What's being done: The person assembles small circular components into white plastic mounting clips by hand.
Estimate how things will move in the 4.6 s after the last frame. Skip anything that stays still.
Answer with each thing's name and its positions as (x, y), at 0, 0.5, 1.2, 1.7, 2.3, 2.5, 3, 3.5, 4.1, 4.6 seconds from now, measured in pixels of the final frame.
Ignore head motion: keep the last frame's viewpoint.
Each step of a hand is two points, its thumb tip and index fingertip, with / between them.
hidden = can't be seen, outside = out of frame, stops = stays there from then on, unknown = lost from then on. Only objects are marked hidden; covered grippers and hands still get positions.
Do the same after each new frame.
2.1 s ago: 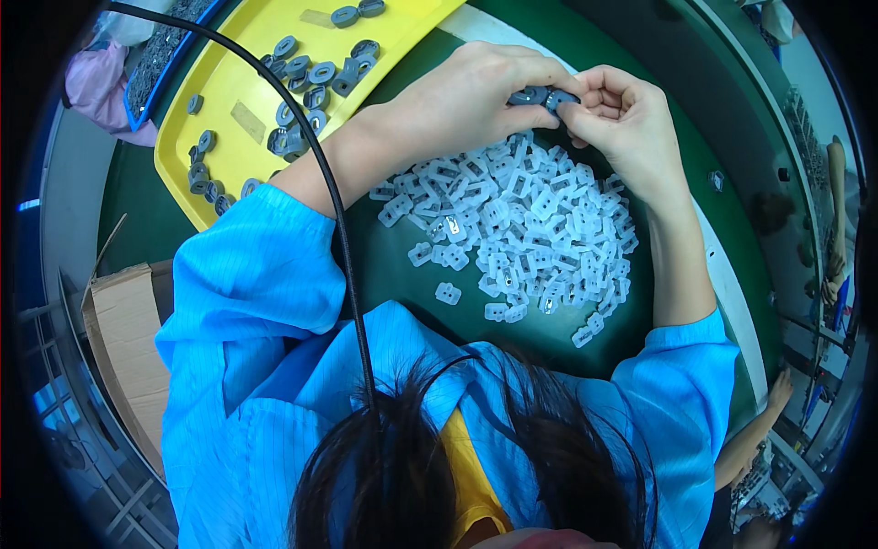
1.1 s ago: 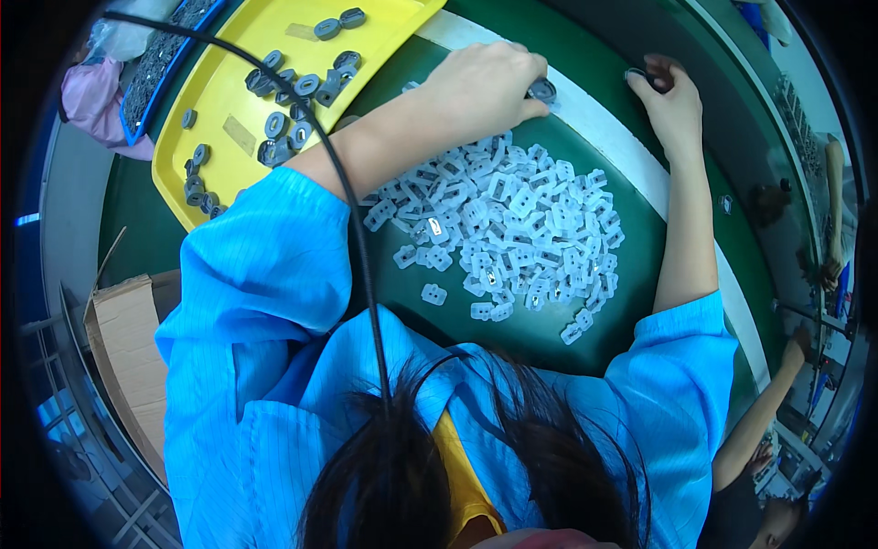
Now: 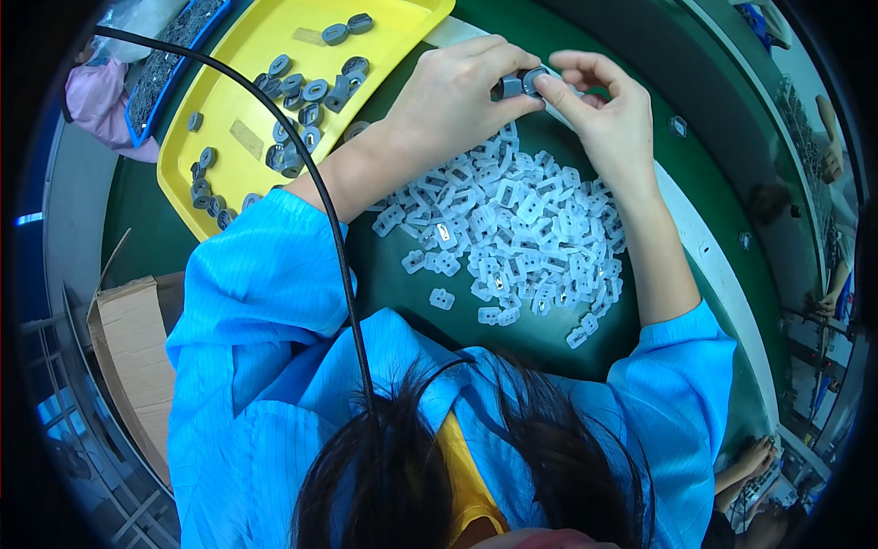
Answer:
gray oval housing: (539, 81) (538, 112) (635, 80) (750, 258) stops
gray oval housing: (509, 88) (508, 108) (478, 54) (509, 65) (532, 70) (529, 75) (540, 93) (559, 97) (703, 172) (703, 172)
gray oval housing: hidden hidden hidden hidden hidden hidden hidden hidden (495, 90) (502, 45)
white plastic clip: (549, 80) (535, 112) hidden hidden hidden hidden hidden hidden hidden hidden
white plastic clip: hidden hidden hidden (545, 128) (540, 72) (535, 75) (542, 94) hidden hidden hidden
left hand: (536, 106)/(536, 67) (527, 130)/(553, 94) (494, 72)/(504, 38) (512, 76)/(523, 47) (537, 93)/(531, 59) (541, 95)/(530, 57) (539, 115)/(558, 80) (547, 120)/(566, 73) (498, 112)/(491, 87) (507, 63)/(498, 48)
right hand: (546, 80)/(550, 76) (547, 117)/(548, 105) (624, 78)/(632, 63) (542, 116)/(541, 108) (553, 71)/(546, 76) (547, 74)/(549, 72) (554, 97)/(551, 89) (569, 88)/(553, 66) (525, 148)/(522, 132) (523, 119)/(520, 106)

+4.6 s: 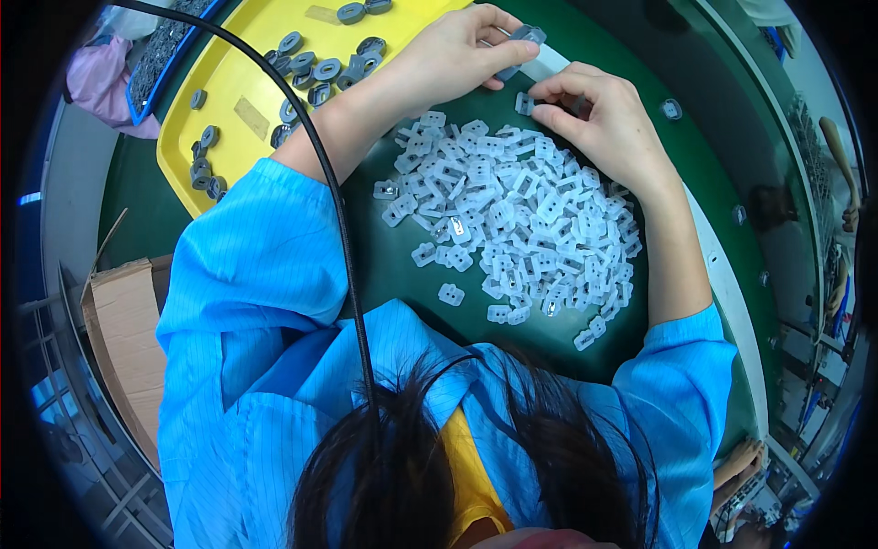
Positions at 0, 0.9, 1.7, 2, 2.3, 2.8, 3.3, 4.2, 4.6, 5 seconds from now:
gray oval housing: (528, 37) (554, 63) (552, 61) (557, 65) (555, 67) (567, 85) (585, 60) (723, 163) stops
gray oval housing: (506, 69) (525, 74) (531, 73) (529, 78) (527, 78) (536, 88) (535, 57) (525, 71) (549, 87) (553, 82)
white plastic clip: (524, 104) (559, 68) (550, 69) (557, 72) (558, 74) (564, 87) hidden hidden hidden hidden
left hand: (533, 55)/(524, 39) (558, 93)/(543, 48) (551, 89)/(535, 47) (565, 94)/(543, 52) (559, 92)/(542, 49) (566, 101)/(562, 63) (552, 55)/(555, 39) (541, 94)/(543, 66) (545, 114)/(556, 75) (559, 112)/(557, 63)
right hand: (545, 114)/(542, 100) (566, 70)/(572, 67) (559, 82)/(554, 74) (566, 77)/(559, 72) (565, 74)/(567, 70) (577, 78)/(568, 69) (576, 73)/(583, 55) (559, 152)/(563, 143) (562, 91)/(567, 84) (564, 87)/(562, 81)

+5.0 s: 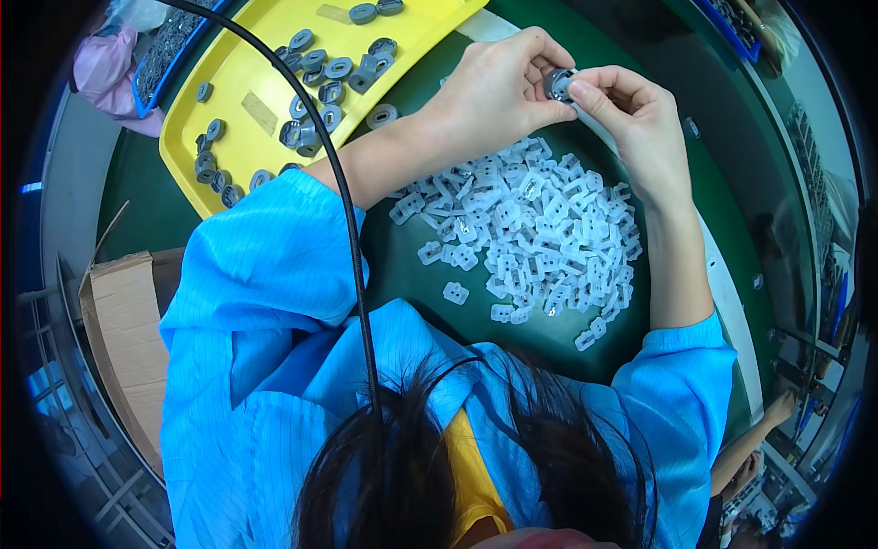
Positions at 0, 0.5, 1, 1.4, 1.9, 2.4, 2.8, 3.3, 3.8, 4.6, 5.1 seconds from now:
gray oval housing: (560, 85) (578, 103) (586, 85) (649, 81) (695, 126) stops
gray oval housing: (390, 5) (390, 5) (390, 5) outside (534, 35) (563, 73) (573, 92) (579, 99) (587, 83) (696, 128) (696, 128)
gray oval housing: (362, 14) (362, 14) (362, 14) (412, 18) (502, 37) (535, 82) (539, 87) (541, 75) (544, 58) (501, 36) (535, 48)
white plastic clip: (564, 88) (567, 106) hidden hidden hidden hidden hidden hidden hidden hidden hidden
white plastic clip: hidden hidden hidden (551, 112) (553, 111) (565, 83) (569, 93) hidden hidden hidden hidden
left hand: (563, 115)/(562, 67) (565, 124)/(586, 89) (577, 121)/(606, 85) (406, 1)/outside (522, 47)/(515, 22) (556, 96)/(543, 58) (564, 110)/(567, 72) (571, 89)/(571, 86) (560, 59)/(567, 65) (504, 49)/(506, 27) (533, 72)/(548, 41)
right hand: (568, 91)/(566, 85) (579, 98)/(571, 95) (593, 94)/(577, 75) (647, 81)/(649, 72) (576, 128)/(555, 110) (571, 83)/(572, 84) (578, 86)/(573, 79) (579, 103)/(576, 92) (588, 79)/(583, 62) (606, 172)/(603, 161) (583, 127)/(582, 122)

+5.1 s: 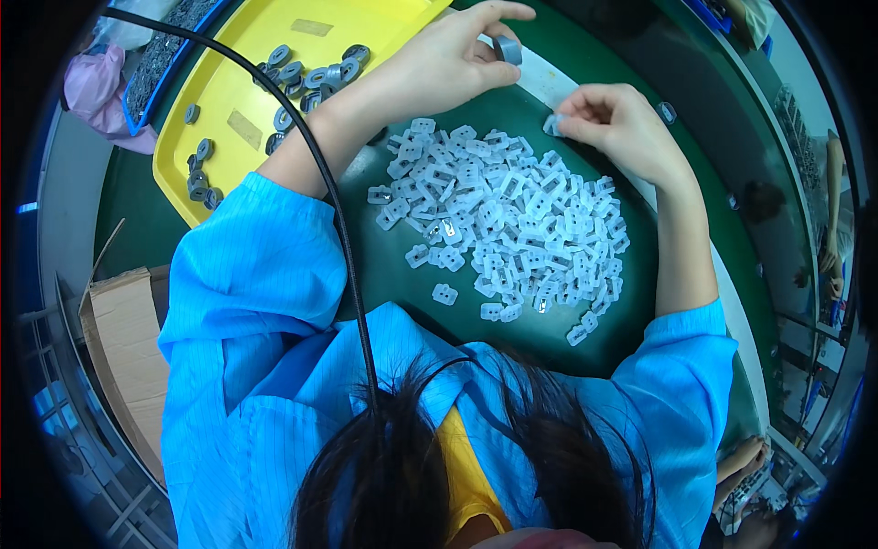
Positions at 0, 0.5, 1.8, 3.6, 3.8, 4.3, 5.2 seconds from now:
gray oval housing: (508, 51) (507, 50) (523, 71) (563, 75) (623, 73) (647, 88) (647, 88)
gray oval housing: hidden hidden hidden hidden hidden (339, 42) (517, 63)
white plastic clip: (553, 125) (541, 113) (528, 71) hidden hidden hidden hidden
white plastic clip: hidden hidden hidden hidden (544, 92) (537, 88) (547, 66)
left hand: (510, 74)/(524, 42) (513, 76)/(520, 46) (537, 91)/(545, 44) (559, 96)/(585, 53) (396, 30)/outside (350, 44)/(343, 23) (518, 85)/(507, 45)
right hand: (564, 125)/(563, 119) (546, 105)/(564, 107) (543, 75)/(547, 63) (581, 77)/(566, 48) (618, 71)/(621, 57) (552, 94)/(531, 73) (554, 73)/(544, 63)

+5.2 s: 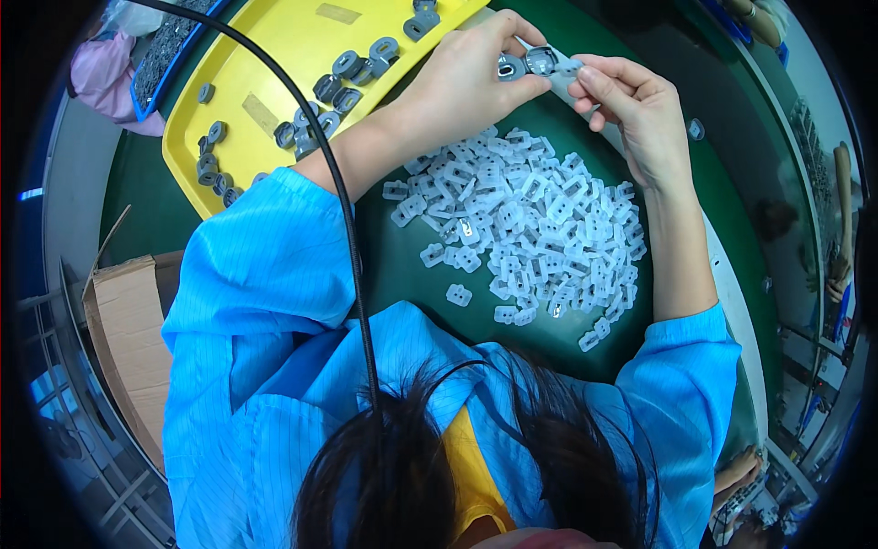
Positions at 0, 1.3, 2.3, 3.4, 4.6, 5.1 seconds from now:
gray oval housing: (540, 60) (538, 64) (547, 55) (572, 71) (585, 82) (574, 98)
gray oval housing: (509, 67) (503, 73) hidden (524, 73) (536, 84) (533, 73)
white plastic clip: (569, 66) (572, 67) (597, 56) (566, 81) (571, 95) hidden
left hand: (541, 84)/(532, 42) (560, 77)/(565, 54) (547, 77)/(554, 30) (558, 82)/(564, 57) (564, 99)/(570, 61) (565, 91)/(569, 82)
right hand: (580, 73)/(568, 62) (584, 82)/(589, 77) (605, 67)/(600, 61) (579, 86)/(579, 69) (579, 78)/(570, 69) (568, 109)/(574, 95)

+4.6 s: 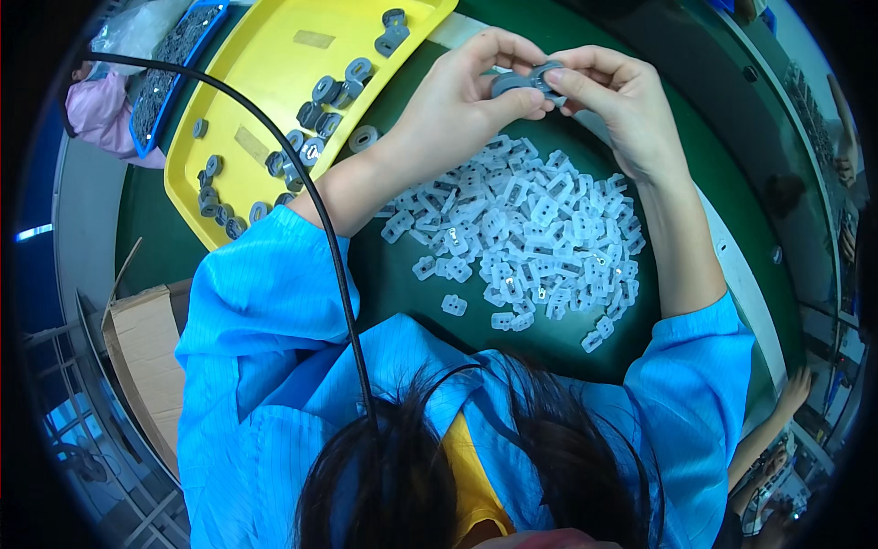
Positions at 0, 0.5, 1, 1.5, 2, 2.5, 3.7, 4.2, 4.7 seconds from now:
gray oval housing: (547, 77) (540, 95) (543, 69) (631, 60) (729, 176) stops
gray oval housing: (509, 85) (505, 75) (514, 65) (499, 48) (459, 14) (523, 63) (535, 93) (564, 100) hidden
white plastic clip: hidden hidden hidden hidden hidden (528, 61) (532, 93) hidden hidden
left hand: (539, 96)/(541, 56) (537, 88)/(544, 78) (514, 42)/(533, 53) (500, 31)/(519, 30) (468, 17)/(478, 6) (539, 95)/(539, 55) (531, 109)/(544, 69) (559, 117)/(567, 66) (367, 37)/(392, 21)
right hand: (552, 73)/(543, 65) (547, 105)/(552, 90) (551, 76)/(550, 56) (629, 57)/(633, 45) (467, 140)/(491, 134) (537, 69)/(546, 68) (548, 87)/(540, 81) (574, 87)/(551, 64) (585, 50)/(583, 38)

